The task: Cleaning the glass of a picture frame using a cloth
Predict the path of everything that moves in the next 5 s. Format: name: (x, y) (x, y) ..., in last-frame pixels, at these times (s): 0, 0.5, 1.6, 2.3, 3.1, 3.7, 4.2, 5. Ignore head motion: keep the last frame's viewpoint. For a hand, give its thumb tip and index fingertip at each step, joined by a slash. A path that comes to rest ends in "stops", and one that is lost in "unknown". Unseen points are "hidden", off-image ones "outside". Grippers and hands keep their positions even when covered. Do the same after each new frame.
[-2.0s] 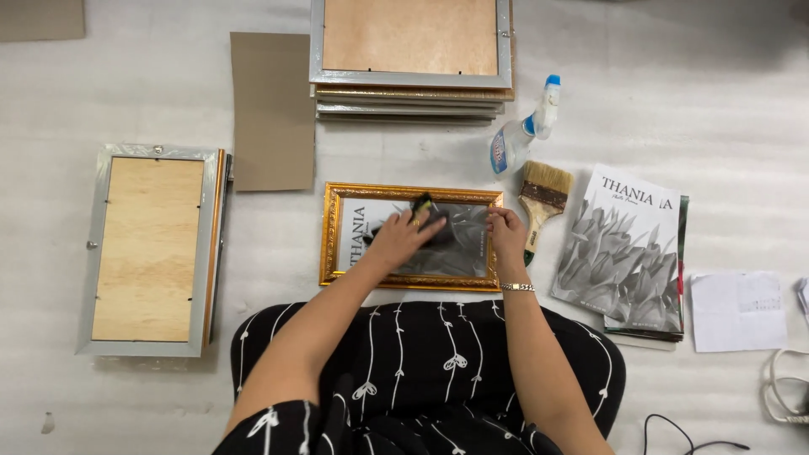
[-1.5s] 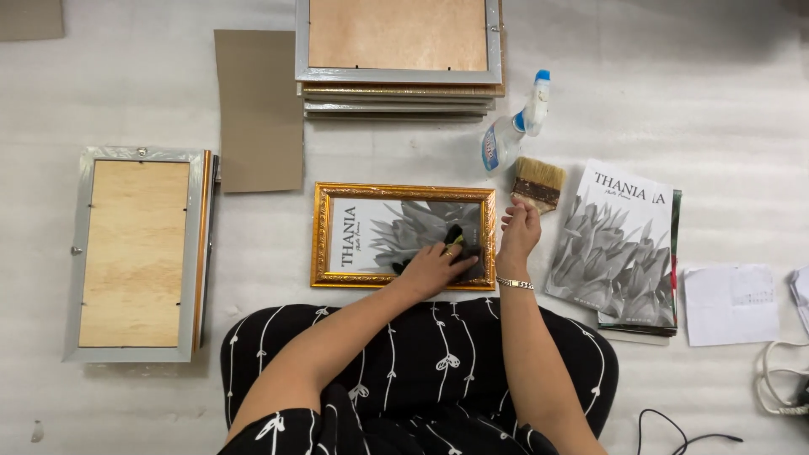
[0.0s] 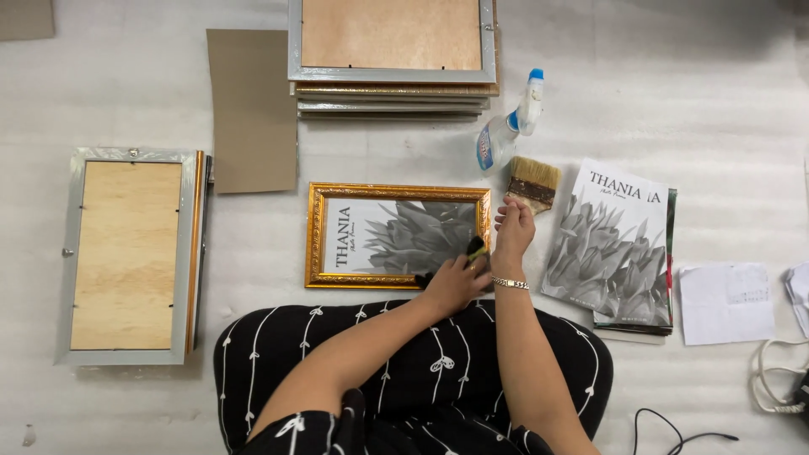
dark cleaning cloth: (468, 264) (421, 195) (370, 254) (339, 256) (324, 247) (331, 186) (325, 253) (360, 194)
left hand: (478, 292)/(492, 270) (426, 203)/(438, 181) (370, 265)/(385, 247) (333, 276)/(347, 251) (333, 267)/(326, 241) (336, 187)/(324, 166) (331, 269)/(325, 244) (369, 209)/(368, 181)
right hand: (513, 206)/(507, 199) (510, 206)/(504, 200) (493, 207)/(485, 203) (490, 209)/(481, 205) (487, 211)/(477, 207) stops

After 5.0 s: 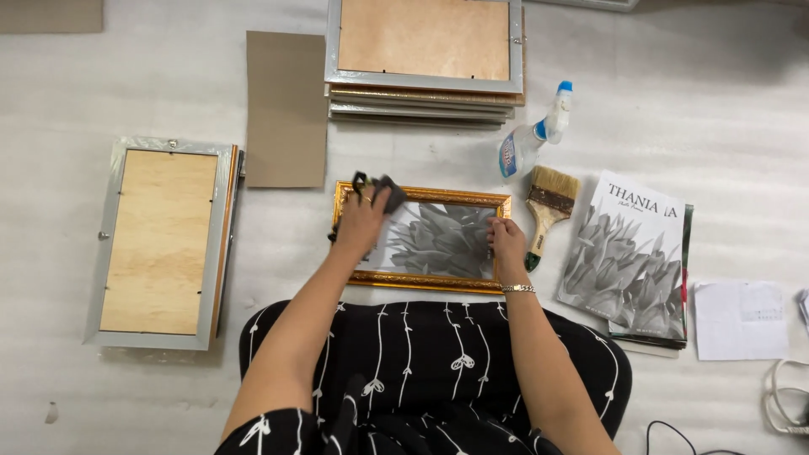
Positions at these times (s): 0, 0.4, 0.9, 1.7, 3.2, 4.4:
dark cleaning cloth: (378, 200) (413, 239) (460, 256) (470, 255) (339, 261) (292, 249)
left hand: (386, 215)/(386, 187) (414, 244)/(428, 239) (466, 270)/(477, 265) (481, 272)/(492, 263) (339, 266)/(353, 261) (348, 249)/(327, 226)
right hand: (497, 223)/(488, 221) (496, 223)/(487, 221) (502, 219)/(494, 216) (520, 215)/(513, 208) (516, 223)/(510, 218) (497, 239)/(511, 234)

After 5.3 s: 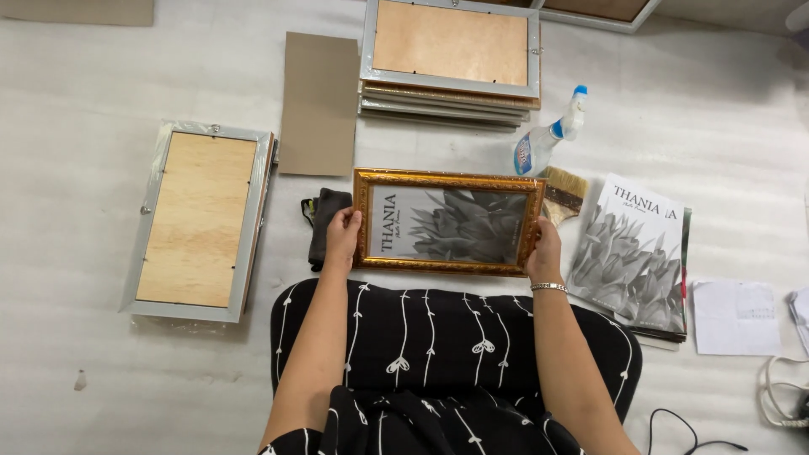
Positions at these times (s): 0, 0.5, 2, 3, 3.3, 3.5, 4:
gold picture frame: (446, 222) (447, 224) (449, 218) (318, 235) (209, 240) (175, 245) (169, 244)
left hand: (360, 211)/(359, 209) (361, 212)/(362, 220) (358, 228)/(360, 212) (216, 289)/(221, 286) (150, 333)/(156, 333) (145, 339)/(145, 345) (150, 335)/(148, 341)
right hand: (540, 217)/(534, 218) (538, 218)/(536, 219) (556, 218)/(543, 213) (440, 196)/(437, 196) (311, 168)/(319, 155) (264, 164)/(276, 140) (263, 177)/(269, 149)

